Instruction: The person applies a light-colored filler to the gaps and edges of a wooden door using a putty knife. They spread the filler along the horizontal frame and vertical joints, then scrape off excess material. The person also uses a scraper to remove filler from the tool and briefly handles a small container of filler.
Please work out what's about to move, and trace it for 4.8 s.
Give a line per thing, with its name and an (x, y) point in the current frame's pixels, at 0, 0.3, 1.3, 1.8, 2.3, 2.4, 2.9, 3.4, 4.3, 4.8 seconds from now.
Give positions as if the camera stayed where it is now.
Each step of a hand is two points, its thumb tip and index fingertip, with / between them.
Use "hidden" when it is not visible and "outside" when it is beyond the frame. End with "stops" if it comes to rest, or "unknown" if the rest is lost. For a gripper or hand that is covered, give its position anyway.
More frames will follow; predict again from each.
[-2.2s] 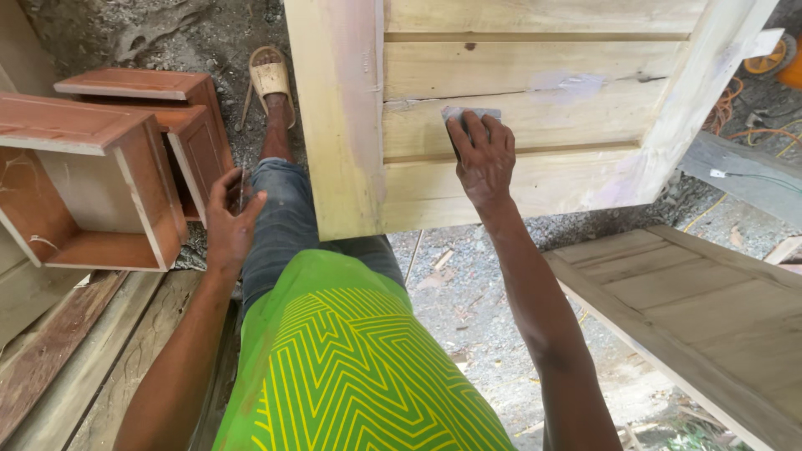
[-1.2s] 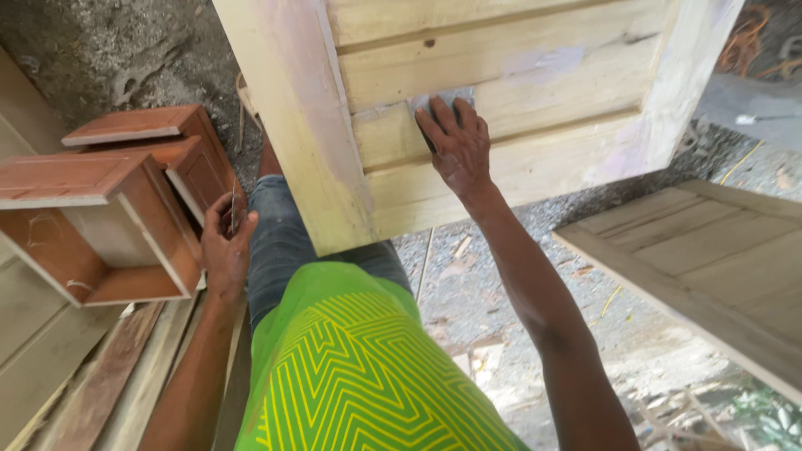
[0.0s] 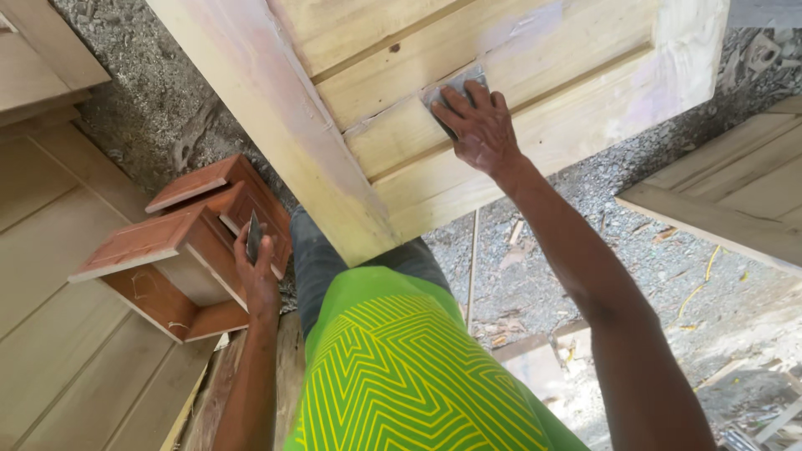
metal scraper with black grip: (452, 94) (460, 91) (468, 95) (381, 166) (339, 299) (330, 308) (137, 178) outside hidden hidden
dark metal scraper with black grip: (253, 237) (253, 223) (156, 172) (232, 179) (317, 239) (305, 258) outside hidden hidden hidden
left hand: (267, 243)/(252, 228) (256, 237)/(252, 217) (133, 183)/(158, 175) (272, 230)/(224, 132) (338, 296)/(310, 201) (332, 301)/(300, 206) outside unknown
right hand: (459, 136)/(437, 108) (465, 131)/(443, 105) (460, 107)/(465, 94) (403, 181)/(411, 149) (354, 288)/(346, 251) (344, 282)/(339, 252) (169, 143)/(173, 164) outside unknown

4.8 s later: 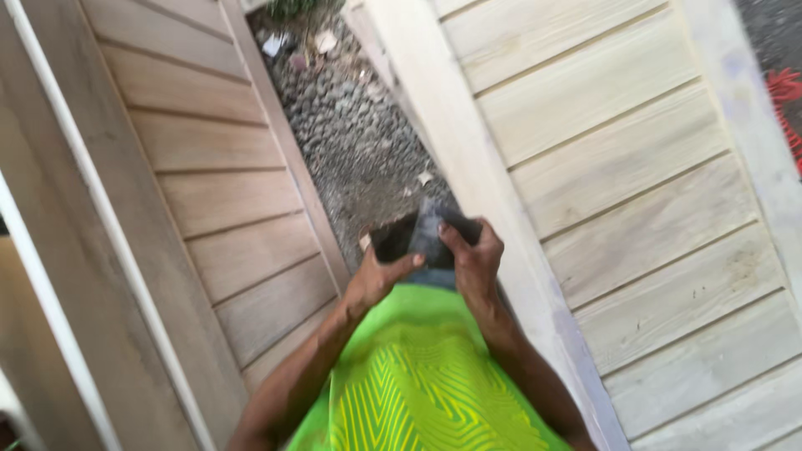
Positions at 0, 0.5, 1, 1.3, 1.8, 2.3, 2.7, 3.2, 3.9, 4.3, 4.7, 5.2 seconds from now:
metal scraper with black grip: (440, 232) (387, 122) outside outside outside outside outside outside outside outside outside outside
dark metal scraper with black grip: (395, 241) (356, 142) outside outside outside outside outside outside outside outside outside outside
left hand: (424, 259)/(422, 227) (378, 145)/(375, 131) (380, 16)/outside outside outside outside outside outside outside outside outside outside
right hand: (440, 231)/(449, 229) (389, 111)/(399, 111) outside outside outside outside outside outside outside outside outside outside

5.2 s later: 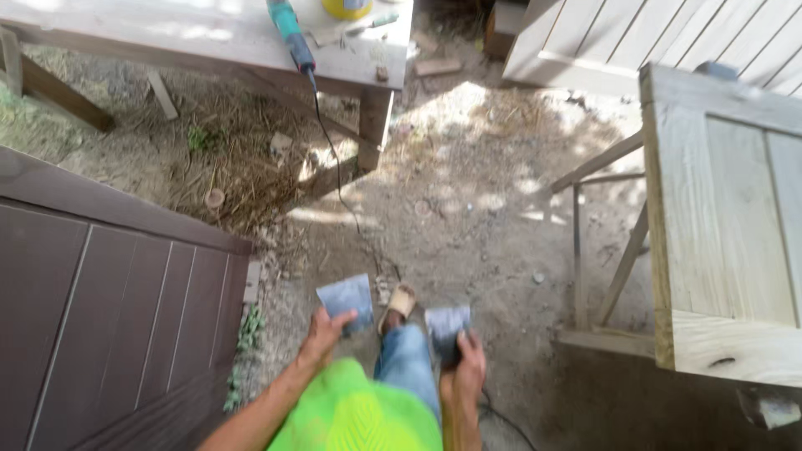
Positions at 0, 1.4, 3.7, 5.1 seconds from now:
metal scraper with black grip: (449, 332) (514, 11) hidden outside
dark metal scraper with black grip: (346, 304) (371, 74) outside outside
left hand: (353, 313)/(347, 312) (355, 70)/(361, 78) outside outside
right hand: (462, 337)/(463, 326) outside outside outside

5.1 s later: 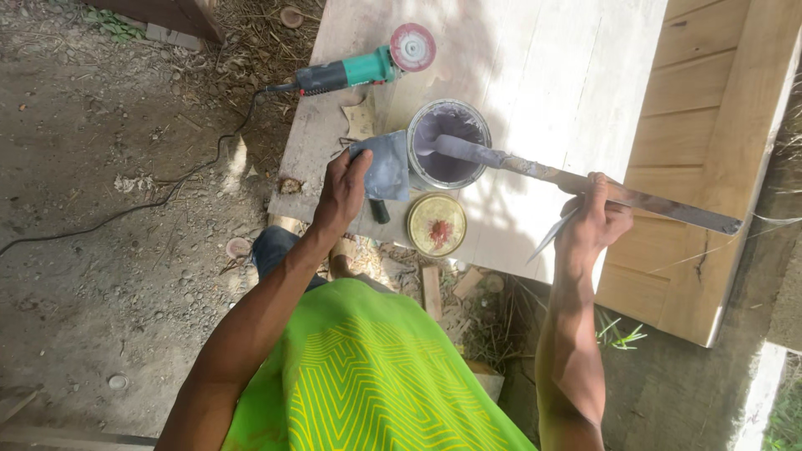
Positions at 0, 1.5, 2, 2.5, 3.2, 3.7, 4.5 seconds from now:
metal scraper with black grip: (551, 236) (630, 342) (660, 327) (695, 317) (480, 203) (589, 230) (652, 274)
dark metal scraper with black grip: (381, 167) (458, 176) (458, 176) (454, 178) (366, 222) (396, 163) (468, 164)
long flat mixing stick: (583, 185) (618, 273) (672, 242) (686, 228) (512, 147) (605, 170) (673, 199)
left hand: (366, 152)/(374, 162) (437, 145)/(451, 150) (439, 151)/(446, 168) (431, 154)/(436, 176) (337, 207)/(356, 203) (377, 142)/(383, 166) (442, 136)/(441, 164)
right hand: (601, 174)/(579, 180) (645, 308)/(629, 296) (729, 260)/(696, 265) (786, 250)/(737, 277) (505, 135)/(492, 142) (638, 164)/(616, 168) (732, 202)/(710, 190)

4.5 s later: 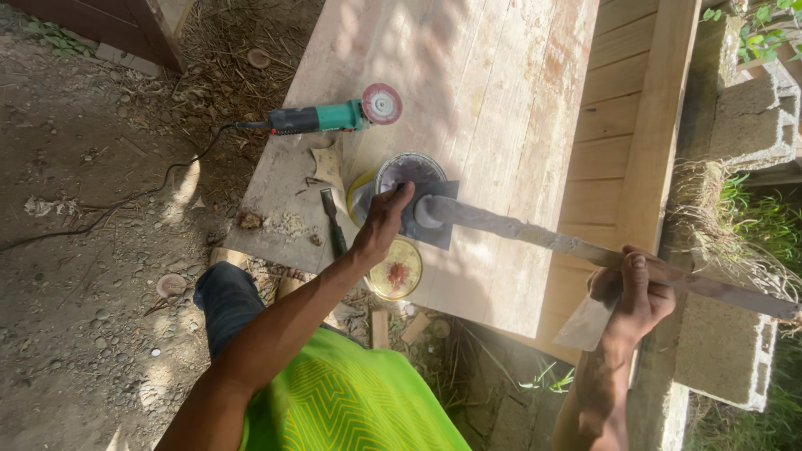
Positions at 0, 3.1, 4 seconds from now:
metal scraper with black grip: (586, 319) hidden (424, 328)
dark metal scraper with black grip: (430, 213) hidden (289, 287)
long flat mixing stick: (601, 256) (476, 164) (476, 164)
left hand: (408, 186)/(405, 211) (262, 246)/(287, 242) (275, 261)/(295, 261)

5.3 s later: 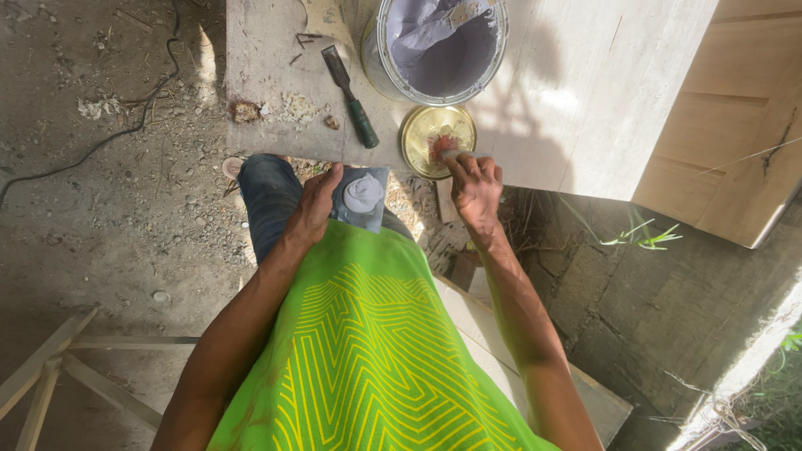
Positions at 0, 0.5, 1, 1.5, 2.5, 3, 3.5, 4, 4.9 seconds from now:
metal scraper with black grip: (456, 157) (454, 177) (462, 194) (419, 187) outside outside outside hidden hidden
dark metal scraper with black grip: (358, 198) (346, 193) (374, 176) (386, 177) outside outside outside hidden hidden
left hand: (336, 166)/(353, 166) (323, 164)/(344, 171) (353, 152)/(365, 151) (359, 156)/(379, 156) outside outside outside unknown
right hand: (459, 175)/(449, 160) (455, 179)/(451, 169) (467, 195)/(465, 186) (418, 217)/(392, 197) outside outside outside unknown

